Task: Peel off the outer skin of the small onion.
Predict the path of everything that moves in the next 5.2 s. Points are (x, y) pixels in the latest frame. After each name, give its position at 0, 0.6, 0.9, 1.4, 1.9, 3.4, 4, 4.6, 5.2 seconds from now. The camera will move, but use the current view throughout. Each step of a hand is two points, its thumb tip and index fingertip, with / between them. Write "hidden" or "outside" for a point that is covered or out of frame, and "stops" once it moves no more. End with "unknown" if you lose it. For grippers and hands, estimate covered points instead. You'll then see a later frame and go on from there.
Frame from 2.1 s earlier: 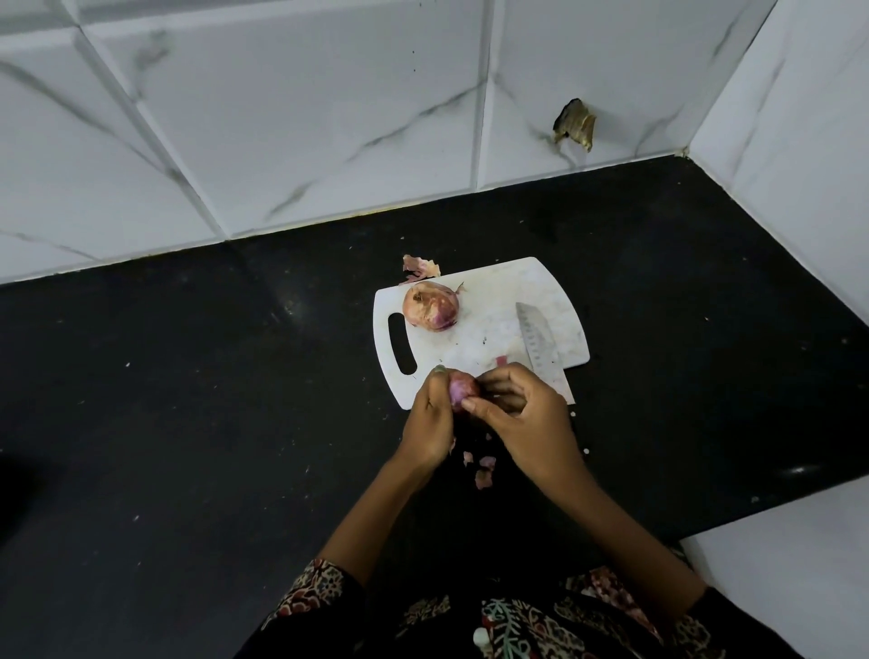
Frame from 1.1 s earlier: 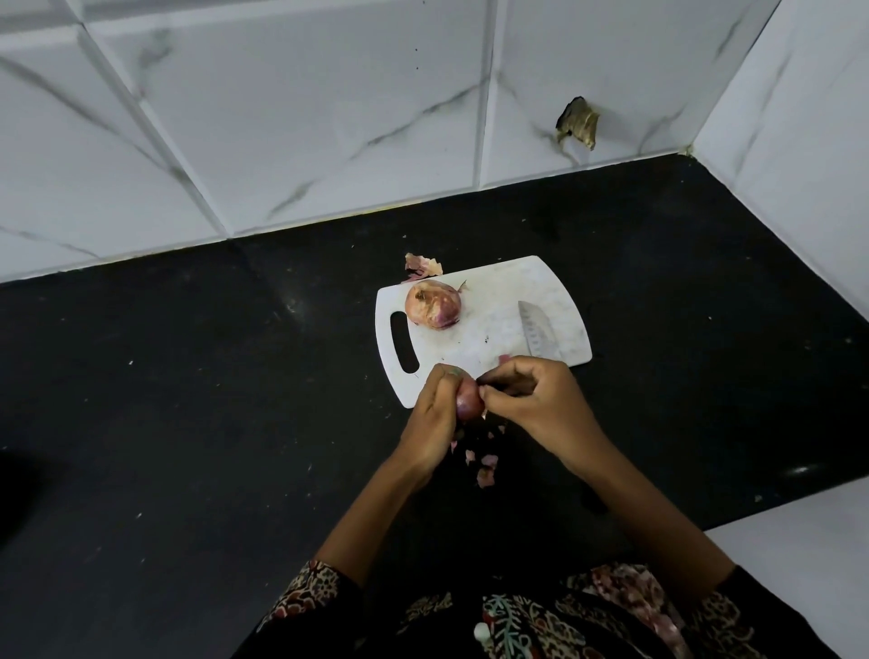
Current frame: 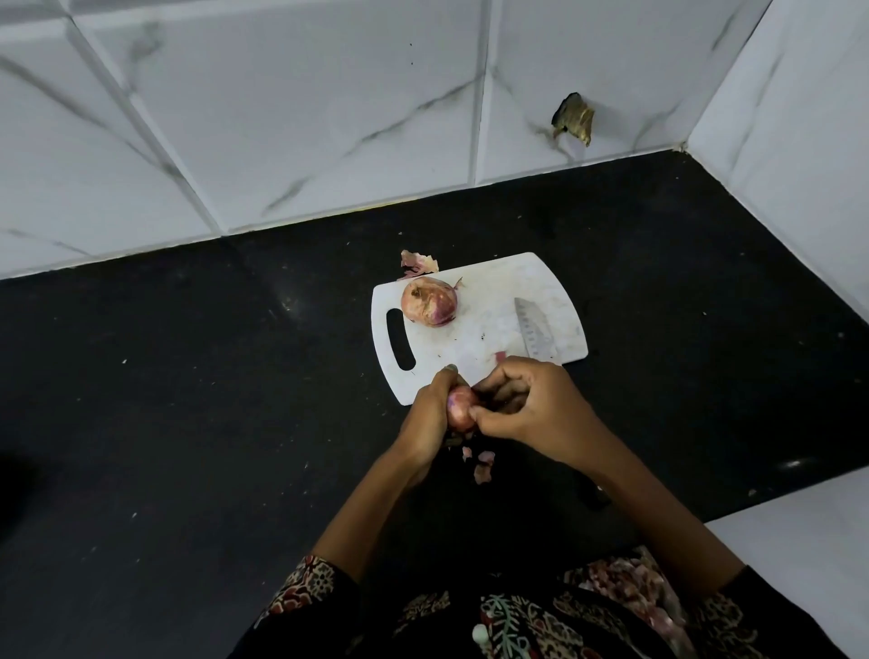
small red onion: (462, 408) (478, 408) (479, 403) (464, 407) (469, 402) (474, 365) (467, 374) (470, 387) (474, 400)
left hand: (453, 365)/(469, 403) (487, 373)/(488, 385) (487, 386)/(490, 384) (469, 398)/(494, 377) (498, 413)/(485, 352) (443, 356)/(465, 336) (461, 374)/(473, 359) (471, 391)/(482, 356) (473, 401)/(486, 369)
right hand: (471, 415)/(473, 397) (493, 377)/(491, 377) (508, 364)/(505, 363) (525, 382)/(510, 374) (491, 371)/(486, 370) (463, 378)/(480, 347) (482, 373)/(480, 352) (489, 383)/(489, 375) (497, 394)/(496, 394)

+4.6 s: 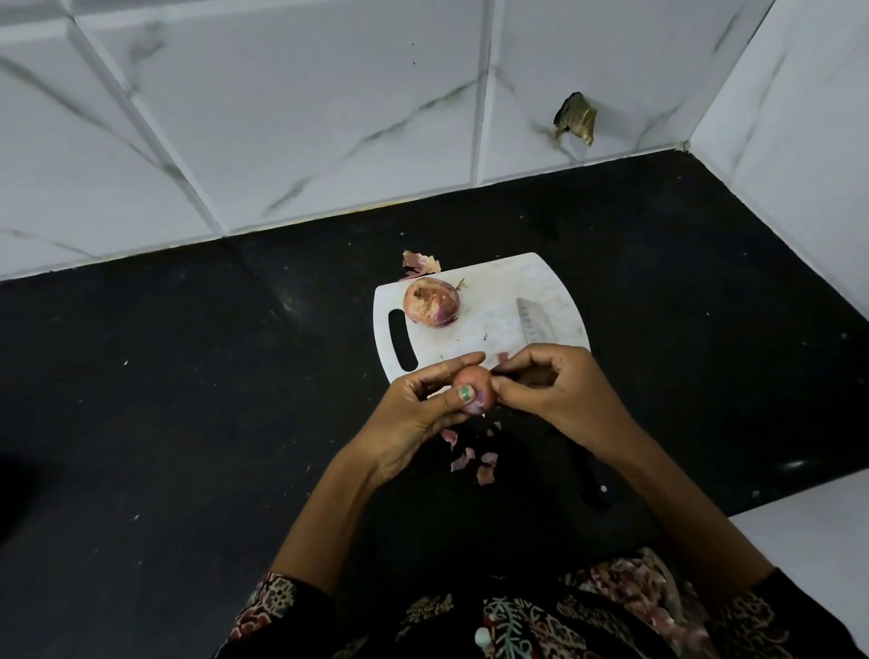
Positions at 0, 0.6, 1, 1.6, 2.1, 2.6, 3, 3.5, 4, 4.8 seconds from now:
small red onion: (474, 389) (477, 402) (466, 387) (473, 399) (470, 416) (465, 410) (465, 400) (474, 402) stops
left hand: (475, 393)/(485, 358) (477, 404)/(489, 371) (472, 393)/(477, 356) (476, 396)/(488, 366) (472, 414)/(489, 384) (471, 394)/(488, 374) (470, 385)/(483, 366) (472, 387)/(487, 369) (468, 389)/(486, 374) (476, 388)/(492, 370)
right hand: (493, 385)/(492, 377) (500, 396)/(500, 396) (478, 393)/(482, 378) (492, 384)/(488, 384) (486, 417)/(485, 410) (480, 410)/(475, 394) (480, 398)/(480, 393) (519, 387)/(518, 385) (473, 410)/(476, 387) (472, 411)/(485, 399)

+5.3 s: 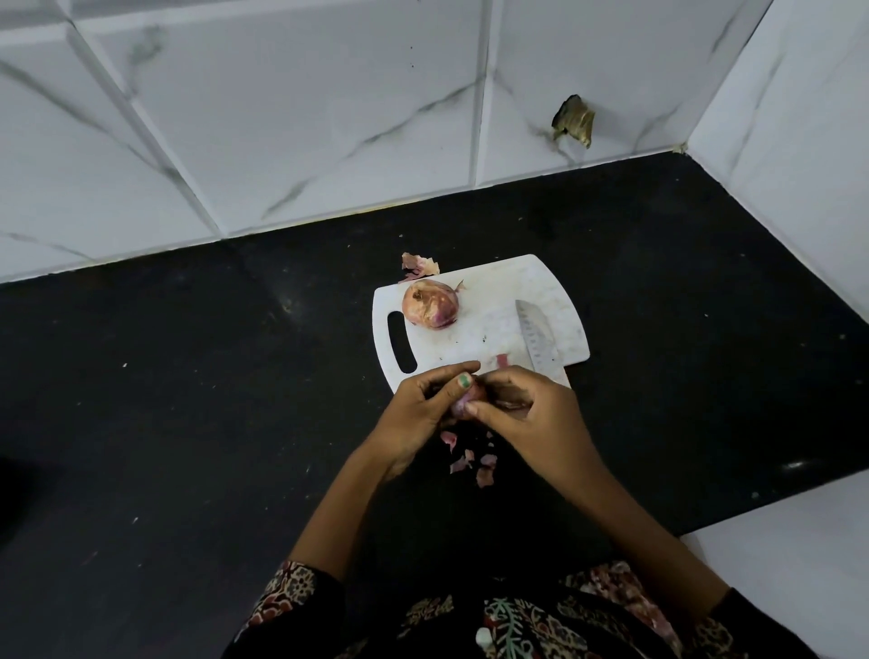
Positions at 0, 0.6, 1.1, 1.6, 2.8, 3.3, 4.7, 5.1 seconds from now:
left hand: (469, 378)/(483, 364) (472, 380)/(481, 365) (470, 377)/(488, 368) (470, 383)/(488, 368) (457, 359)/(489, 385) (453, 357)/(481, 376) (461, 384)/(492, 379) (456, 382)/(486, 374)
right hand: (465, 404)/(471, 383) (479, 391)/(478, 387) (499, 391)/(488, 381) (475, 411)/(478, 393) (467, 414)/(476, 402) (469, 399)/(472, 392) (471, 407)/(475, 394) (472, 408)/(477, 394)

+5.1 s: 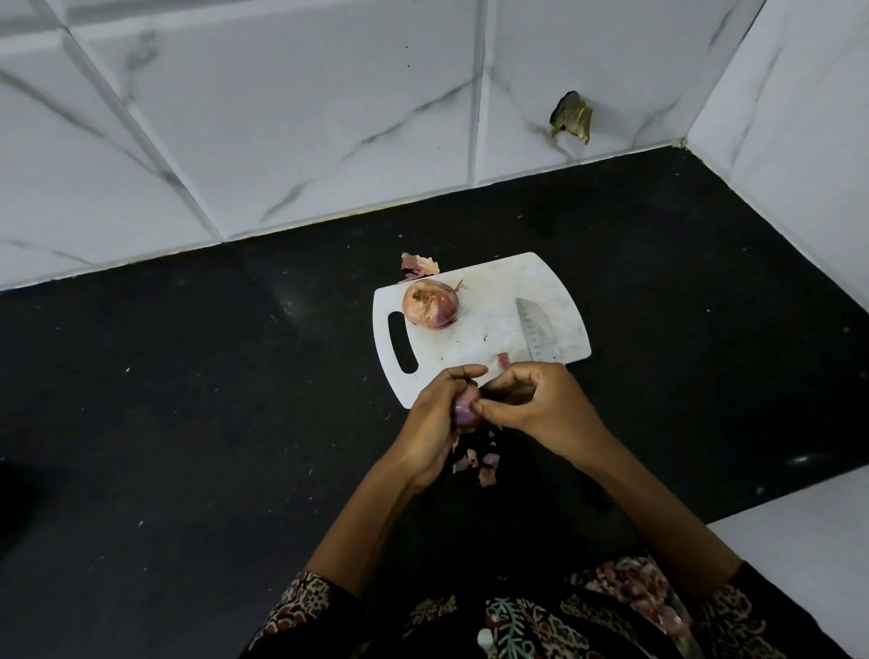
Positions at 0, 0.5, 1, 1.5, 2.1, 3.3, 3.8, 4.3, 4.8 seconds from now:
left hand: (457, 382)/(487, 373) (459, 385)/(487, 377) (467, 393)/(495, 386) (457, 381)/(481, 377) (461, 366)/(485, 381) (440, 353)/(471, 368) (458, 371)/(474, 373) (446, 376)/(471, 371) (453, 371)/(484, 379)
right hand: (474, 407)/(478, 393) (471, 412)/(476, 400) (485, 406)/(487, 411) (468, 404)/(466, 396) (506, 386)/(514, 398) (469, 397)/(468, 393) (511, 405)/(498, 398) (463, 408)/(467, 393) (476, 416)/(473, 395)

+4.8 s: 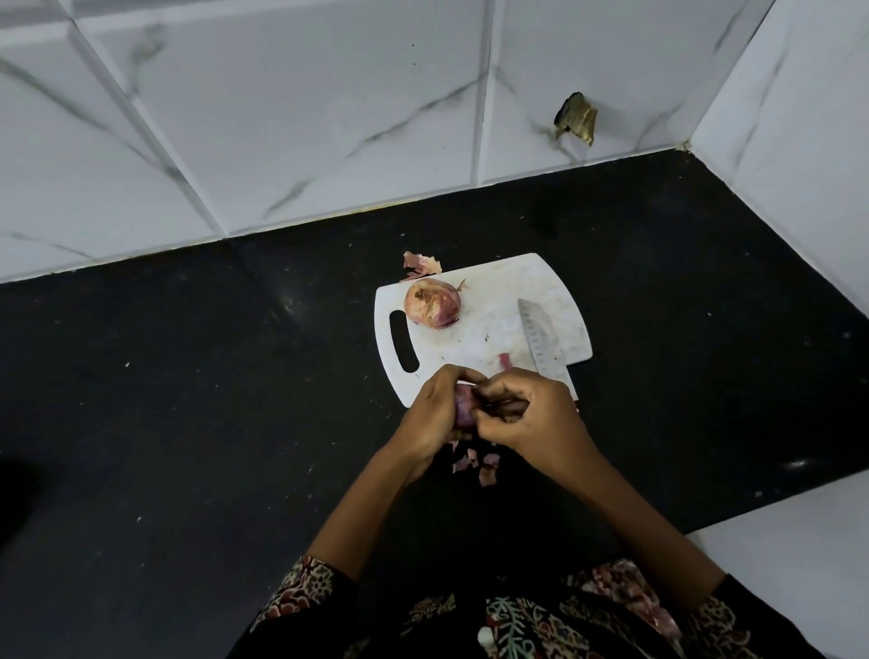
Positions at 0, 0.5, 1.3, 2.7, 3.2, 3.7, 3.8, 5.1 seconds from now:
left hand: (455, 370)/(485, 379) (458, 375)/(480, 379) (460, 367)/(479, 363) (463, 371)/(478, 365) (465, 364)/(480, 369) (464, 365)/(484, 372) (458, 363)/(478, 368) (460, 364)/(476, 362)
right hand: (477, 416)/(474, 395) (481, 401)/(476, 386) (468, 395)/(469, 381) (497, 378)/(493, 377) (494, 388)/(491, 377) (481, 396)/(477, 386) (487, 393)/(481, 385) (508, 367)/(509, 366)

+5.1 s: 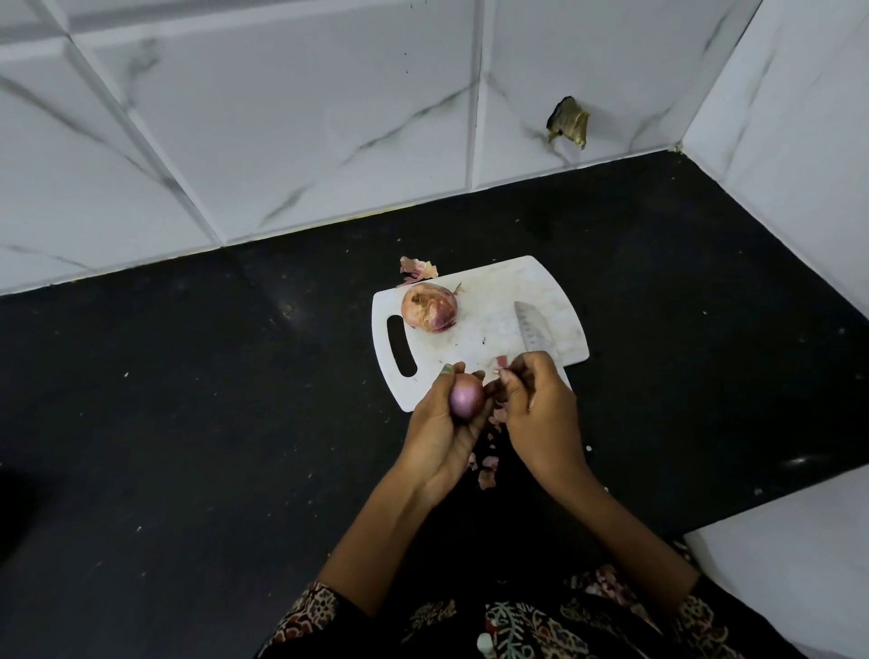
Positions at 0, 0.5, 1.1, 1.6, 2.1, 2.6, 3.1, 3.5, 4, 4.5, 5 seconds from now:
left hand: (457, 367)/(472, 365) (446, 378)/(470, 366) (456, 381)/(486, 367) (459, 384)/(487, 366) (461, 387)/(488, 366) (451, 374)/(474, 353) (457, 384)/(470, 349) (458, 380)/(470, 350) (455, 375)/(478, 352) (455, 368)/(471, 342) (460, 381)/(466, 346)
right hand: (505, 369)/(506, 369) (491, 381)/(495, 387) (466, 399)/(473, 388) (467, 397)/(476, 393) (465, 402)/(475, 395) (459, 397)/(462, 380) (473, 386)/(471, 383) (485, 379)/(482, 381) (466, 393)/(471, 387) (460, 391)/(462, 375) (476, 376)/(475, 378)

